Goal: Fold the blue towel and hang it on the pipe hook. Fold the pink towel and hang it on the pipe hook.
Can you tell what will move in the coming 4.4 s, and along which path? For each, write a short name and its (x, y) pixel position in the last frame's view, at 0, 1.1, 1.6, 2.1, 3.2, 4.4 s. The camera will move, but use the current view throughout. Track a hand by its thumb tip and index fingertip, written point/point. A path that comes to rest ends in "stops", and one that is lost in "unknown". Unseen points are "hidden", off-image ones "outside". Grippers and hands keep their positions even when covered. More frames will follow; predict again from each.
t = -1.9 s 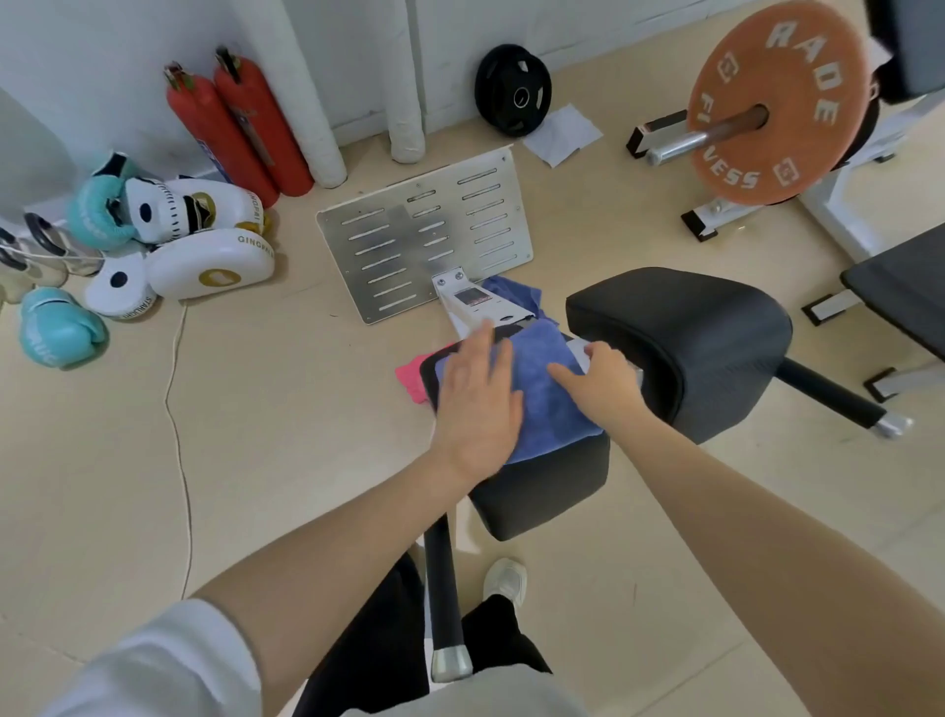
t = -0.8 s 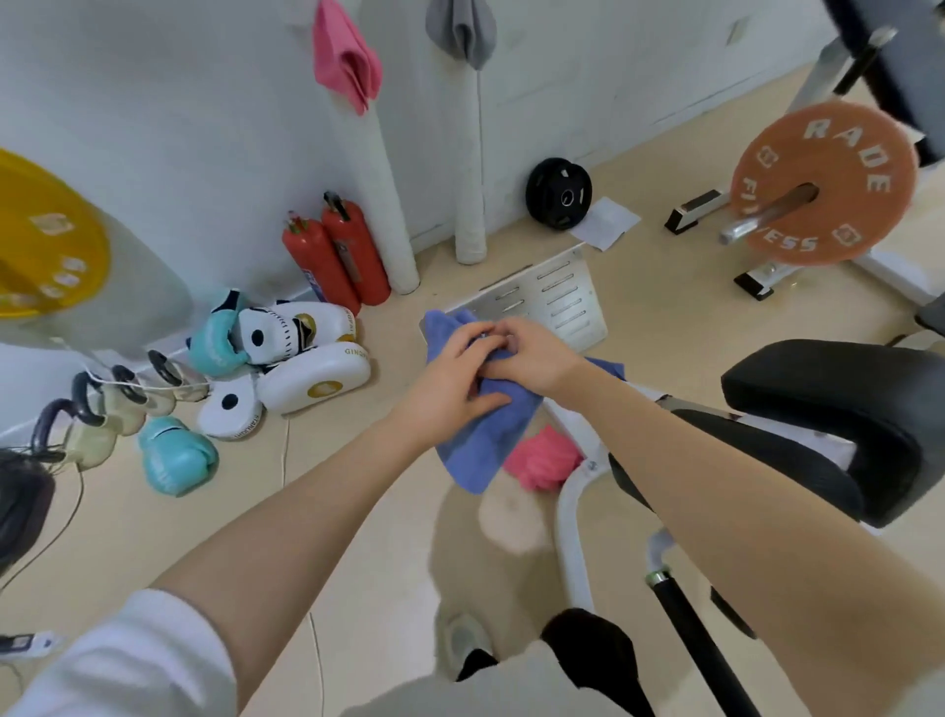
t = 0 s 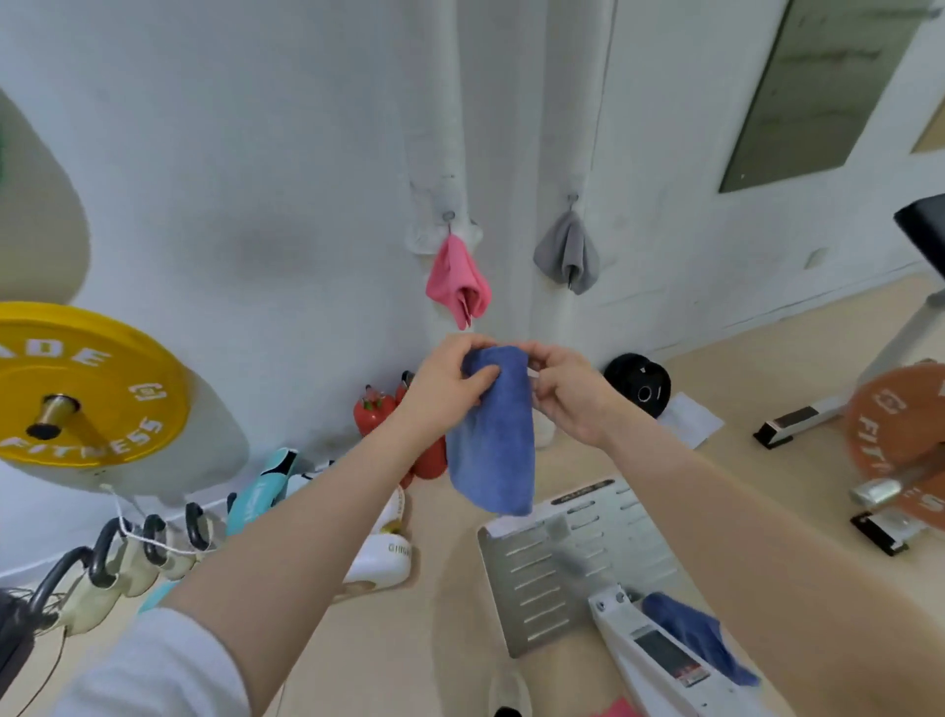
blue towel: (493, 432) outside outside outside hidden hidden
pink towel: (617, 710) (617, 710) (617, 710) (617, 710) (617, 710) (597, 716)
left hand: (499, 368)/(498, 347) outside outside (432, 55)/(435, 29) (565, 502)/(573, 509) (552, 653)/(559, 657)
right hand: (529, 397)/(491, 359) outside outside (492, 69)/(485, 63) (659, 554)/(649, 561) (612, 711)/(612, 715)

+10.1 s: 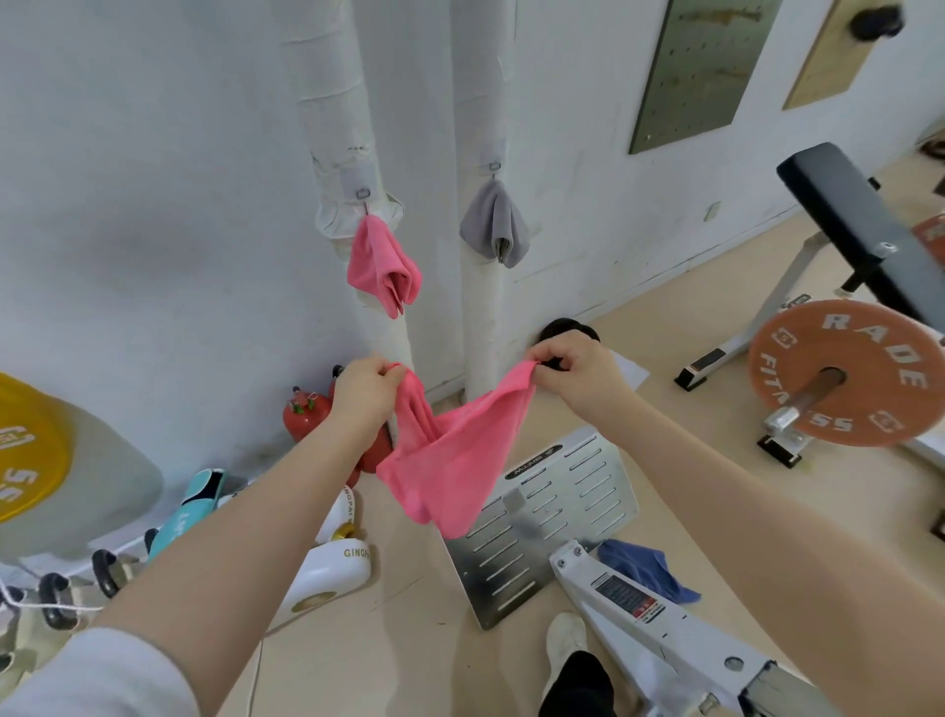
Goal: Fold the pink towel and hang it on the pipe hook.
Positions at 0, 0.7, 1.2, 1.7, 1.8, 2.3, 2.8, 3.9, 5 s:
pink towel: (452, 451) (569, 419) (562, 319) (607, 334) (603, 332) (618, 330) (601, 298) (632, 322) (680, 323)
left hand: (399, 367)/(401, 381) (530, 320)/(553, 318) (558, 255)/(573, 250) (562, 242)/(582, 241) (564, 251)/(584, 250) (629, 283)/(617, 284) (567, 244)/(583, 239) (596, 273)/(612, 266) (652, 249)/(665, 239)
right hand: (527, 372)/(518, 368) (529, 313)/(547, 323) (567, 264)/(586, 270) (609, 307)/(631, 315) (610, 321)/(644, 316) (631, 270)/(635, 278) (681, 288)/(699, 297) (688, 286)/(684, 276) (658, 231)/(670, 235)

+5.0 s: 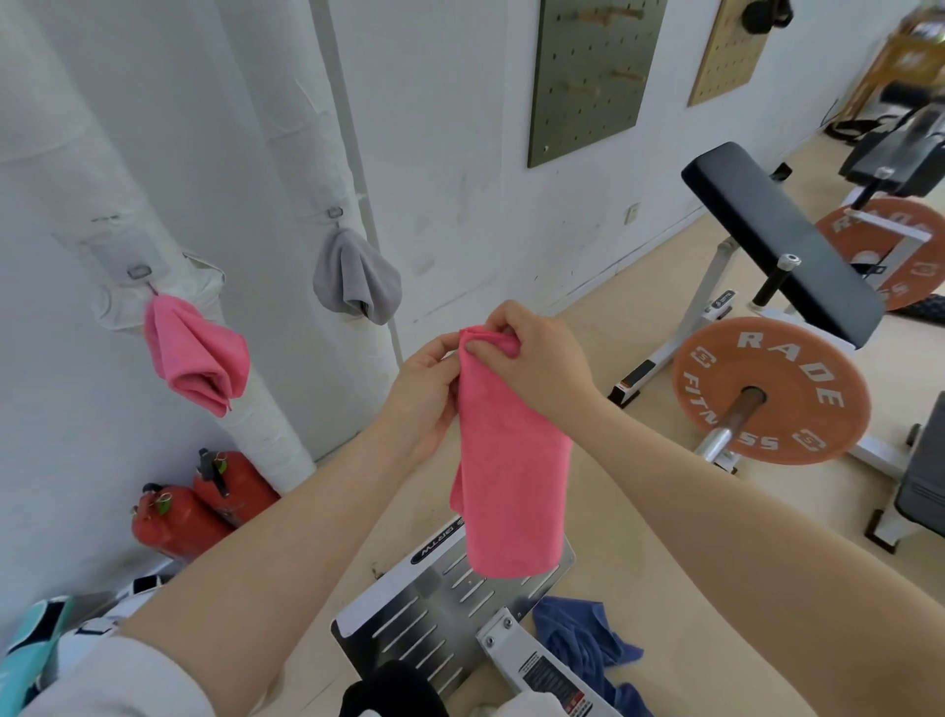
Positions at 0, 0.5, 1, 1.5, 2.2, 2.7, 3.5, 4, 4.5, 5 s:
pink towel: (512, 458) (478, 421) (470, 417) (510, 404) (523, 396) (457, 419) (413, 435) (390, 450) (380, 508) (389, 507)
left hand: (474, 353)/(489, 338) (455, 339)/(471, 325) (394, 351)/(416, 341) (425, 327)/(452, 312) (477, 324)/(509, 363) (419, 355)/(439, 360) (388, 392)/(406, 392) (350, 408)/(390, 412) (370, 477)/(369, 477) (346, 462)/(378, 464)
right hand: (469, 336)/(489, 336) (481, 360)/(514, 376) (495, 358)/(512, 366) (545, 290)/(523, 284) (548, 273)/(520, 295) (486, 350)/(475, 359) (470, 370)/(457, 392) (428, 466)/(434, 445) (445, 459)/(420, 462) (418, 478)/(406, 491)

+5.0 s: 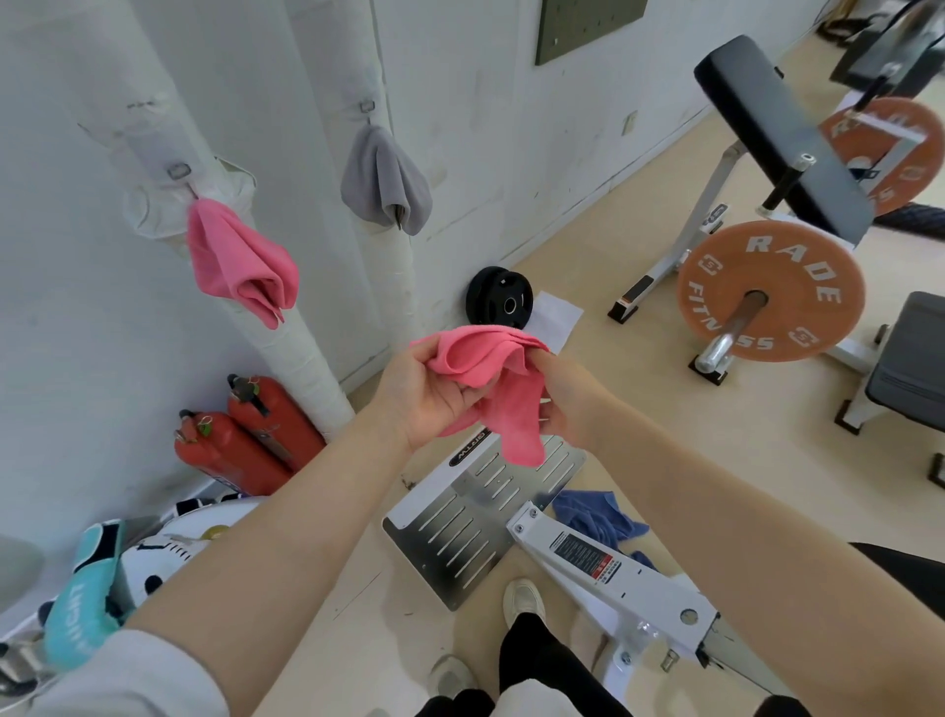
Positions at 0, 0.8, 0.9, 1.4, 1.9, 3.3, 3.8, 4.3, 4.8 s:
pink towel: (498, 381) (481, 382) (485, 385) (499, 365) (489, 431) (453, 407) (433, 448) (447, 441) (456, 411)
left hand: (458, 341)/(488, 342) (460, 364)/(471, 358) (451, 378)/(456, 363) (522, 397)/(505, 389) (470, 350)/(490, 349) (437, 351)/(447, 347) (442, 330)/(457, 333) (421, 371)/(429, 350) (419, 355)/(416, 362)
right hand: (519, 356)/(505, 370) (519, 351)/(503, 340) (531, 348)/(518, 340) (535, 334)/(535, 317) (499, 309)/(485, 325) (462, 348)/(457, 343) (442, 356)/(453, 363) (466, 393)/(509, 399) (497, 378)/(513, 370)

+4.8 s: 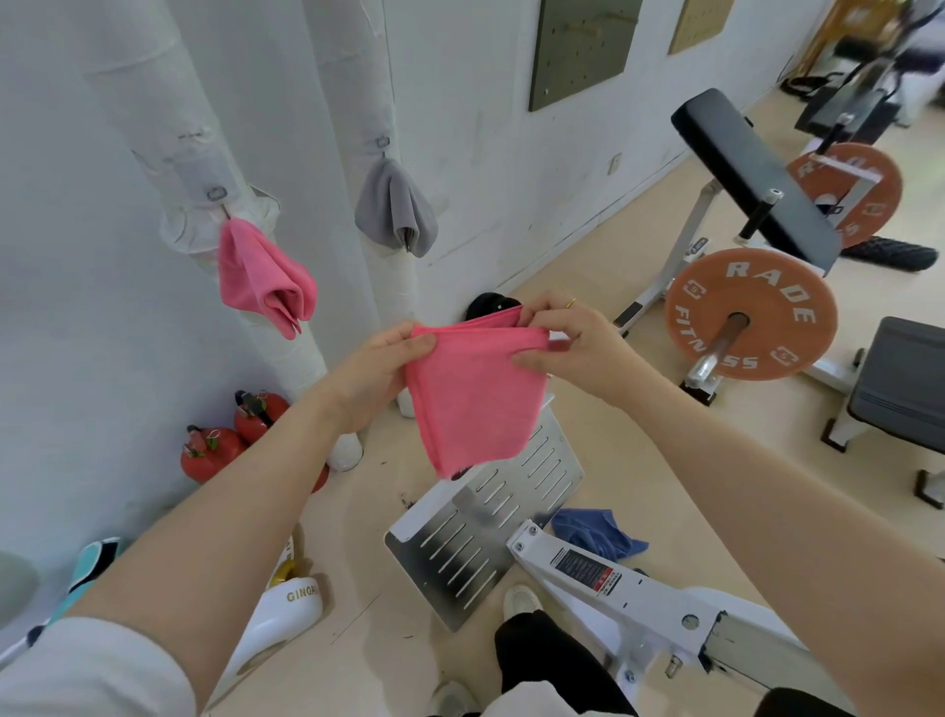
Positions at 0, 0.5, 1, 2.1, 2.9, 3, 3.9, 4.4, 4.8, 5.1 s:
pink towel: (475, 390) (481, 353) (507, 302) (525, 218) (426, 157) (420, 131) outside outside outside hidden
left hand: (443, 340)/(441, 346) (434, 259)/(465, 268) (502, 256)/(499, 264) (479, 203)/(509, 151) (389, 115)/(406, 101) (378, 99)/(396, 74) outside outside outside (443, 106)/(448, 116)
right hand: (511, 361)/(524, 355) (512, 330)/(495, 333) (536, 225)/(508, 254) (555, 186)/(554, 160) (452, 111)/(436, 131) (437, 78)/(427, 99) outside outside outside (475, 121)/(476, 133)

